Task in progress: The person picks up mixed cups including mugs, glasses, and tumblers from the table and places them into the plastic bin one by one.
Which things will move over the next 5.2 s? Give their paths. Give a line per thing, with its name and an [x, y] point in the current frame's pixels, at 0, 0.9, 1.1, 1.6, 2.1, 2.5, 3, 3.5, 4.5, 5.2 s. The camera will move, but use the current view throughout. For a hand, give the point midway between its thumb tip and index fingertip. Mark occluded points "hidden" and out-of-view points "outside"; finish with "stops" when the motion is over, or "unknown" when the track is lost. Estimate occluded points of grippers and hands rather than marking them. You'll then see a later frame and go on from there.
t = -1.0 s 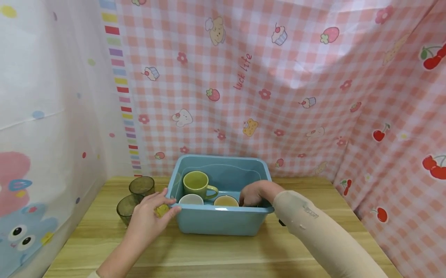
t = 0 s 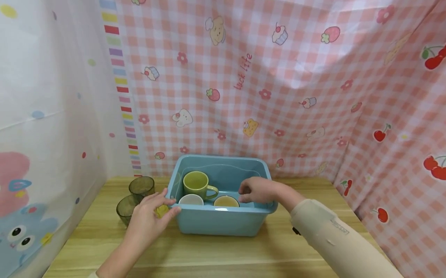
left hand: [179, 203] [179, 204] [179, 203] [179, 203] [179, 203] [176, 202] [174, 204] [145, 205] [138, 201] [139, 200]
right hand: [238, 194] [259, 193] [263, 193] [267, 199] [268, 202] stops

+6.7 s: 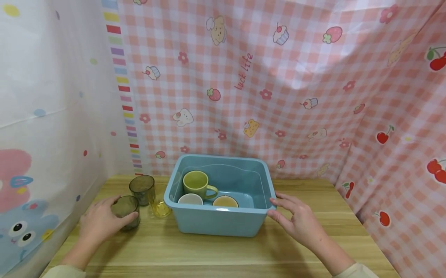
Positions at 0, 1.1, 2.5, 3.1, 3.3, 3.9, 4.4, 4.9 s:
smoky gray glass tumbler: [126, 212] [117, 191] [133, 160] [165, 147] [172, 147] [190, 148] [210, 158] [220, 166]
left hand: [133, 201] [126, 183] [142, 153] [170, 142] [177, 140] [195, 142] [214, 151] [223, 156]

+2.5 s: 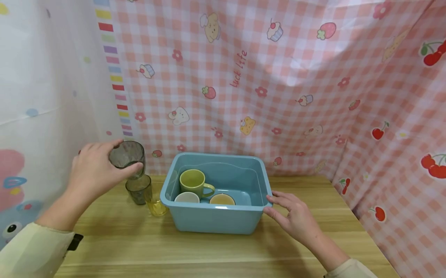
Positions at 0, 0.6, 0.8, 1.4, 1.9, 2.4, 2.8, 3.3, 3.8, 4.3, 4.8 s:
smoky gray glass tumbler: [128, 159] [159, 146] [166, 145] [185, 146] [204, 156] [214, 164] [218, 166] [223, 168] [227, 175] [230, 180] [233, 182]
left hand: [137, 152] [165, 140] [172, 139] [190, 140] [210, 149] [219, 154] [222, 157] [226, 163] [229, 171] [228, 176] [230, 179]

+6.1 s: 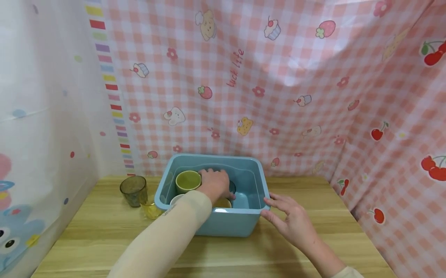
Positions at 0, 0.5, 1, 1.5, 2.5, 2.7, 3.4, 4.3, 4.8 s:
left hand: [227, 185] [228, 183] [229, 177] [224, 167] [155, 155] [145, 164] [139, 191] [156, 192] [158, 192]

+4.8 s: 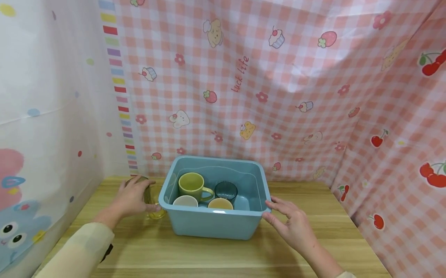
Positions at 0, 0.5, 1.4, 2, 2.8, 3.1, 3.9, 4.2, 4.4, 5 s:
clear yellow glass tumbler: [155, 203] [155, 203] [153, 204] [149, 203] [143, 199] [140, 193] [141, 170] [145, 161] [147, 157] [165, 152]
left hand: [161, 193] [162, 193] [160, 193] [157, 192] [151, 190] [148, 185] [149, 163] [152, 155] [154, 151] [173, 147]

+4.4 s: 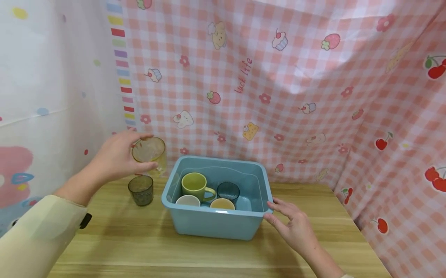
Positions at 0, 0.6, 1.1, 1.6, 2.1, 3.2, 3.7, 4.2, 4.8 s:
clear yellow glass tumbler: [151, 156] [169, 152] [184, 157] [197, 163] [213, 169] [232, 181] [241, 187] [250, 192] [254, 196]
left hand: [158, 150] [176, 147] [190, 152] [203, 157] [218, 164] [235, 175] [243, 180] [252, 188] [255, 191]

